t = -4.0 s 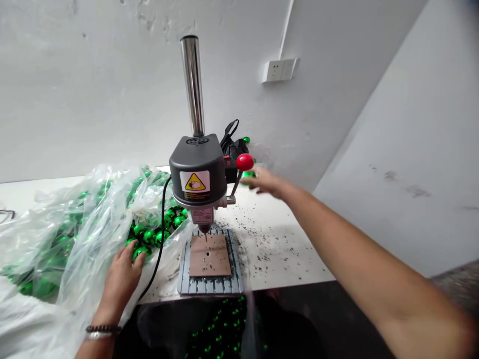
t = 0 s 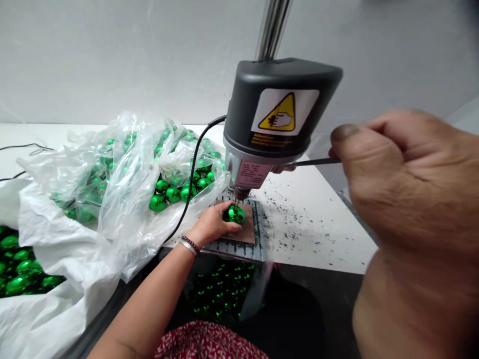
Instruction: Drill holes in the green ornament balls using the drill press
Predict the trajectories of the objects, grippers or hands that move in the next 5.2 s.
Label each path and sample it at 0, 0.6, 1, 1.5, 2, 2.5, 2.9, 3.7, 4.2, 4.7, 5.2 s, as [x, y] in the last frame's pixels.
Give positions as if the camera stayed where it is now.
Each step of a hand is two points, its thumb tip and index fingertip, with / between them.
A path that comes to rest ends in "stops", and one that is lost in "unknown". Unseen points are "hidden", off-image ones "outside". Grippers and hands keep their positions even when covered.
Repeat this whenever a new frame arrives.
drill press lever with red knob: [352, 158] [340, 197] [322, 213] [361, 145] [367, 139] [367, 139] [367, 139] [371, 144] [379, 146] [377, 157] [352, 195]
shiny green ornament ball: [235, 215] [235, 216] [235, 216] [232, 217] [230, 265] hidden hidden hidden hidden hidden hidden
shiny green ornament ball: hidden hidden hidden hidden hidden hidden [173, 192] [215, 211] [228, 211] [234, 214] [234, 215]
left hand: [238, 228]/[237, 208] [239, 228]/[238, 208] [239, 228]/[237, 207] [235, 231]/[234, 207] [231, 279]/[233, 238] [188, 195]/[185, 185] [181, 197]/[176, 184] [222, 213]/[215, 199] [234, 215]/[229, 200] [239, 225]/[233, 201] [240, 227]/[235, 205]
right hand: [349, 125]/[340, 159] [327, 184]/[324, 198] [309, 207]/[308, 213] [373, 113]/[339, 145] [364, 110]/[339, 135] [366, 109]/[342, 136] [362, 114]/[334, 133] [352, 117]/[344, 138] [364, 124]/[357, 144] [361, 134]/[348, 150] [337, 177]/[324, 183]

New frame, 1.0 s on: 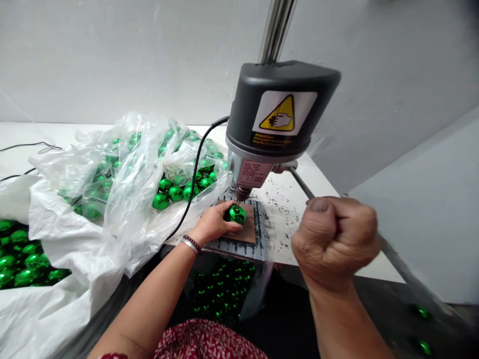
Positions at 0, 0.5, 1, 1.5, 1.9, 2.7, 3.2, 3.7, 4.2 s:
drill press lever with red knob: [322, 211] [361, 145] [367, 140] [367, 140] [367, 139] [370, 145] [377, 147] [375, 157] [351, 194]
shiny green ornament ball: [237, 215] [233, 216] [231, 263] hidden hidden hidden hidden hidden hidden
shiny green ornament ball: hidden hidden hidden hidden [176, 190] [216, 209] [229, 210] [236, 213] [236, 215]
left hand: [240, 228]/[238, 207] [237, 230]/[236, 206] [231, 276]/[234, 237] [191, 194]/[188, 184] [184, 196]/[179, 183] [223, 211]/[217, 198] [236, 214]/[231, 200] [241, 225]/[235, 201] [241, 226]/[237, 205]
right hand: [309, 206]/[308, 211] [372, 115]/[340, 145] [364, 111]/[340, 136] [366, 111]/[342, 137] [362, 115]/[335, 134] [352, 119]/[345, 139] [362, 125]/[357, 144] [360, 134]/[348, 150] [336, 176]/[325, 182]

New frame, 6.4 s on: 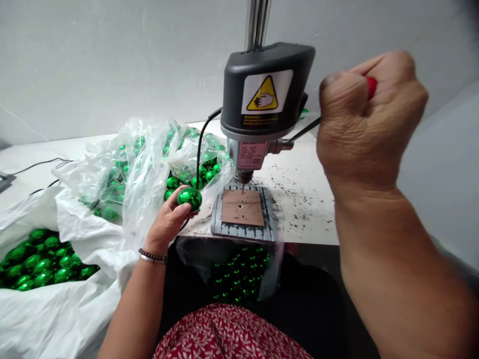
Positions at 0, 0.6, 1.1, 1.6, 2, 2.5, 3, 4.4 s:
drill press lever with red knob: [358, 95] [356, 90] [354, 89] [356, 96] [349, 148] [338, 168] [330, 177] [348, 86]
shiny green ornament ball: [189, 198] [231, 199] [237, 201] [241, 201] [241, 203] [242, 202] [242, 201] hidden
shiny green ornament ball: hidden [176, 198] [176, 198] [176, 198] [176, 198] [176, 198] [176, 198] [171, 187]
left hand: [192, 202]/[190, 188] [239, 202]/[233, 192] [241, 211]/[237, 189] [248, 209]/[243, 192] [247, 211]/[242, 194] [248, 210]/[242, 196] [248, 211]/[242, 194] [178, 190]/[175, 186]
right hand: [334, 74]/[336, 94] [323, 76]/[347, 92] [317, 75]/[340, 95] [323, 82]/[343, 98] [331, 130]/[326, 139] [321, 157]/[319, 161] [316, 163]/[314, 166] [333, 65]/[340, 88]

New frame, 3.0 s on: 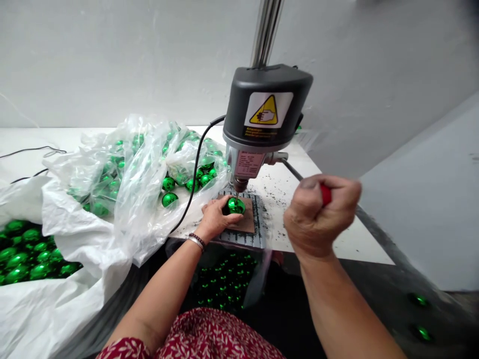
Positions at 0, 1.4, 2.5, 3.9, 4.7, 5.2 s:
drill press lever with red knob: [319, 191] [340, 111] [341, 107] [344, 112] [335, 164] [328, 177]
shiny green ornament ball: [169, 199] [167, 186] hidden [231, 204] [235, 206] [235, 206]
left hand: [240, 217]/[235, 200] [174, 190]/[170, 186] unknown
right hand: [307, 177]/[305, 180] [328, 92]/[333, 112] [317, 91]/[333, 111] [323, 93]/[340, 113] [317, 151]/[323, 159] [311, 164]/[314, 170]

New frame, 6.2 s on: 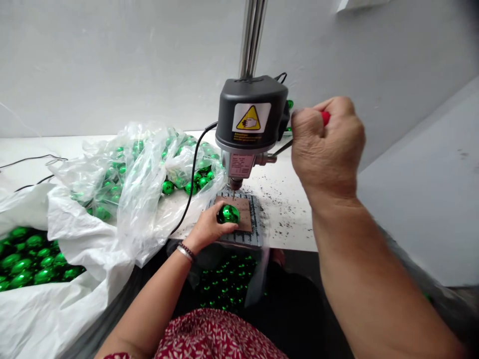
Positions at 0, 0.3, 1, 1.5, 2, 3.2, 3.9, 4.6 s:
drill press lever with red knob: [318, 121] [319, 122] [323, 127] [319, 126] [318, 110] [315, 165] [306, 183] [318, 120]
shiny green ornament ball: [230, 214] [232, 261] hidden hidden hidden hidden hidden hidden
shiny green ornament ball: hidden hidden [175, 189] [210, 206] [224, 202] [233, 206] [233, 207] [228, 212]
left hand: [236, 226]/[232, 208] [207, 214]/[208, 203] [181, 192]/[176, 187] [214, 206]/[212, 198] [230, 207]/[223, 195] [235, 216]/[230, 196] [235, 217]/[230, 197] [233, 224]/[230, 205]
right hand: [301, 107]/[304, 121] [304, 110]/[299, 123] [302, 113]/[302, 125] [296, 115]/[306, 124] [294, 100]/[313, 114] [298, 151]/[300, 158] [292, 171]/[293, 174] [300, 106]/[304, 120]

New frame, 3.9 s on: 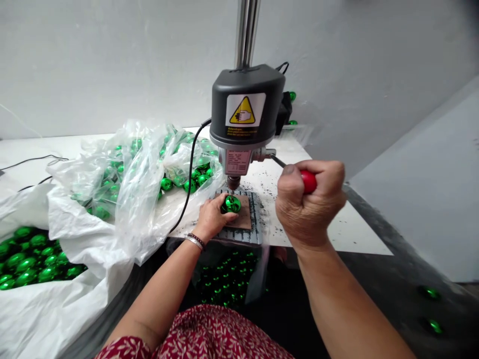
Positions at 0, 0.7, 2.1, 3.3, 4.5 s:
drill press lever with red knob: [305, 181] [318, 113] [318, 126] [321, 125] [315, 161]
shiny green ornament ball: hidden hidden [175, 191] hidden [231, 205]
left hand: [235, 215]/[229, 196] [232, 223]/[229, 203] [182, 192]/[180, 193] unknown
right hand: [290, 168]/[291, 172] [298, 98]/[303, 113] [293, 113]/[302, 123] [302, 110]/[310, 122] [294, 148]/[300, 157]

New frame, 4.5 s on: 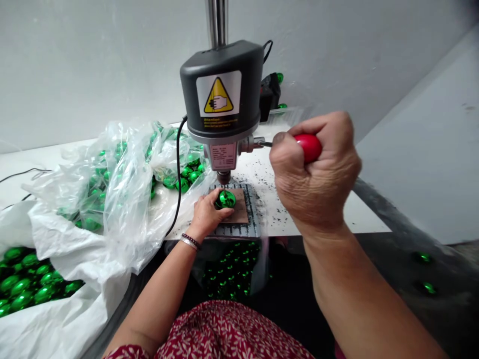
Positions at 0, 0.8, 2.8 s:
drill press lever with red knob: [305, 148] [295, 174] [308, 93]
clear plastic bag of green balls: [129, 187] [129, 187] [141, 181]
left hand: [231, 210]/[225, 191] [232, 211]/[226, 193] [97, 167]/[99, 167]
right hand: [281, 135]/[288, 145] [276, 165]/[279, 170] [279, 82]/[285, 98]

